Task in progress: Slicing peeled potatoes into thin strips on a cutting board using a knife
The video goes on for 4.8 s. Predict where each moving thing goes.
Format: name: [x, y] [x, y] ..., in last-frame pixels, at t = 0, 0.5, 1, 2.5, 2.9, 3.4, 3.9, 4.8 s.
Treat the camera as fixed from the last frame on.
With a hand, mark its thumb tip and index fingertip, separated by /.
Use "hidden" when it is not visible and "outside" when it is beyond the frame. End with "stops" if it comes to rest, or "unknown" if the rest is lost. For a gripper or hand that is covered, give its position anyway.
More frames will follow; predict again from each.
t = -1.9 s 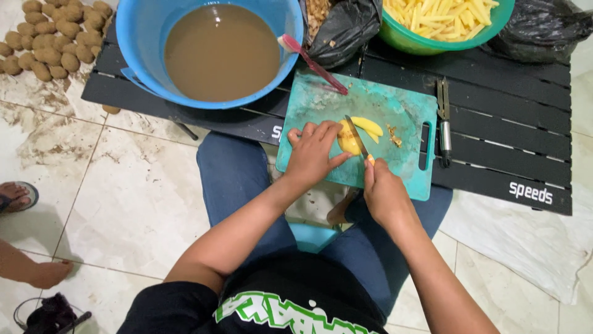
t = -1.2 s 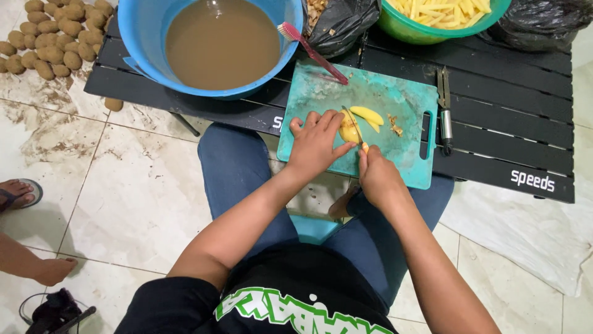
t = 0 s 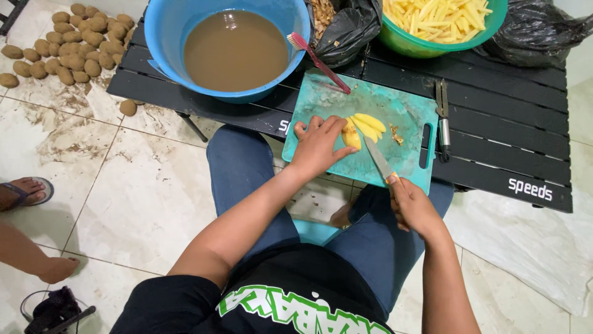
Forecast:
knife with orange handle: [385, 171] [368, 148] [365, 150] [383, 179] [379, 161] [364, 150] [362, 149] [370, 173]
right hand: [389, 176]/[386, 195] [370, 163]/[373, 171] [366, 163]/[371, 172] [392, 195]/[393, 211] [379, 172]/[383, 181] [366, 164]/[369, 170] [362, 165]/[367, 171] [371, 191]/[375, 195]

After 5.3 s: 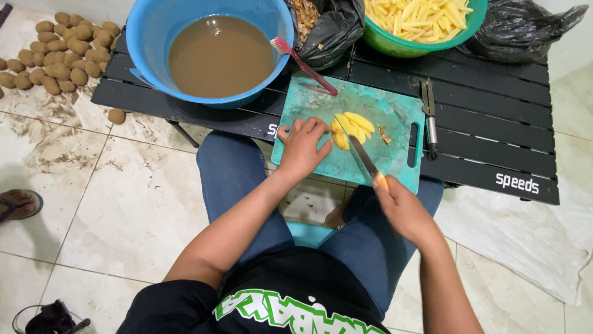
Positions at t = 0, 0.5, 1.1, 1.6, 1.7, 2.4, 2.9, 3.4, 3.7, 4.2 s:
knife with orange handle: [371, 169] [350, 152] [354, 158] [362, 155] [363, 154] [370, 166] [361, 151] [339, 157] stops
peeled potato piece: [339, 137] [337, 137] [336, 142] [336, 146] [335, 147] [338, 144] [327, 132] [330, 127] [334, 126] [336, 129]
left hand: [330, 144]/[326, 135] [332, 143]/[328, 136] [330, 145]/[330, 131] [330, 151]/[335, 144] [329, 154]/[333, 146] [334, 152]/[336, 145] [324, 144]/[330, 127] [324, 142]/[332, 125] [322, 137]/[332, 127] [322, 136]/[331, 134]
right hand: [373, 185]/[377, 195] [350, 167]/[356, 175] [356, 170]/[357, 182] [365, 168]/[371, 179] [366, 168]/[370, 180] [372, 183]/[371, 190] [370, 164]/[368, 165] [350, 171]/[352, 165] [349, 172]/[355, 166] [345, 169]/[351, 166]

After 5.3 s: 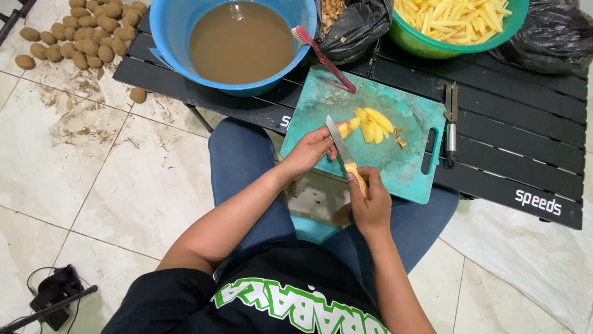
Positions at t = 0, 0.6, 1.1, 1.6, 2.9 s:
knife with orange handle: [347, 156] [348, 153] [349, 150] [363, 143] [347, 144]
left hand: [334, 138]/[346, 130] [335, 135]/[342, 136] [333, 131]/[338, 134] [329, 130]/[339, 120] [325, 126]/[332, 117]
right hand: [353, 174]/[357, 171] [351, 170]/[361, 167] [353, 165]/[361, 162] [364, 159]/[372, 157] [351, 158]/[357, 159]

